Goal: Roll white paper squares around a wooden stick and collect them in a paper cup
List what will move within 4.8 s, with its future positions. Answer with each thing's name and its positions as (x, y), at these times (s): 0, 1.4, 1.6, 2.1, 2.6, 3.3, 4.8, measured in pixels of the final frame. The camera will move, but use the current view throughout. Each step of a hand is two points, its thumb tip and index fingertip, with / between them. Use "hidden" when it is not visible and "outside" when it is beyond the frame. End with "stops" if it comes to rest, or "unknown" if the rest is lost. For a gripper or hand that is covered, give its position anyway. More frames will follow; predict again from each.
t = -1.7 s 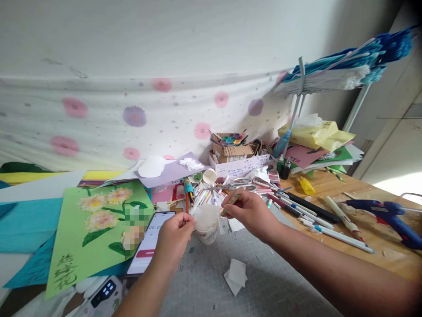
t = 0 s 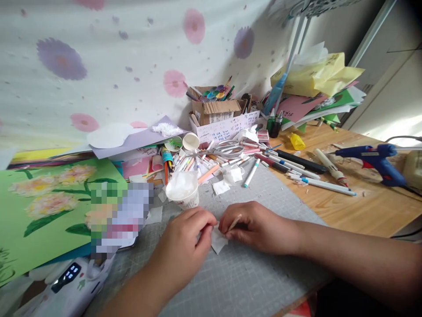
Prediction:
flat wooden stick with green print: (233, 224) (235, 228) (234, 219) (242, 202) (246, 200) (250, 206) (257, 216)
white paper square: (218, 239) (218, 237) (219, 237) (226, 226) (229, 220) (218, 231) (220, 232)
left hand: (206, 225)/(216, 233) (206, 229)/(216, 233) (210, 230)/(216, 238) (214, 229)/(215, 235) (214, 233)/(216, 225) (220, 227)/(220, 238) (226, 234)/(220, 240)
right hand: (227, 234)/(225, 241) (230, 240)/(229, 248) (229, 231)/(225, 236) (234, 204)/(238, 210) (236, 203)/(238, 208) (238, 214)/(237, 218) (238, 231)/(238, 236)

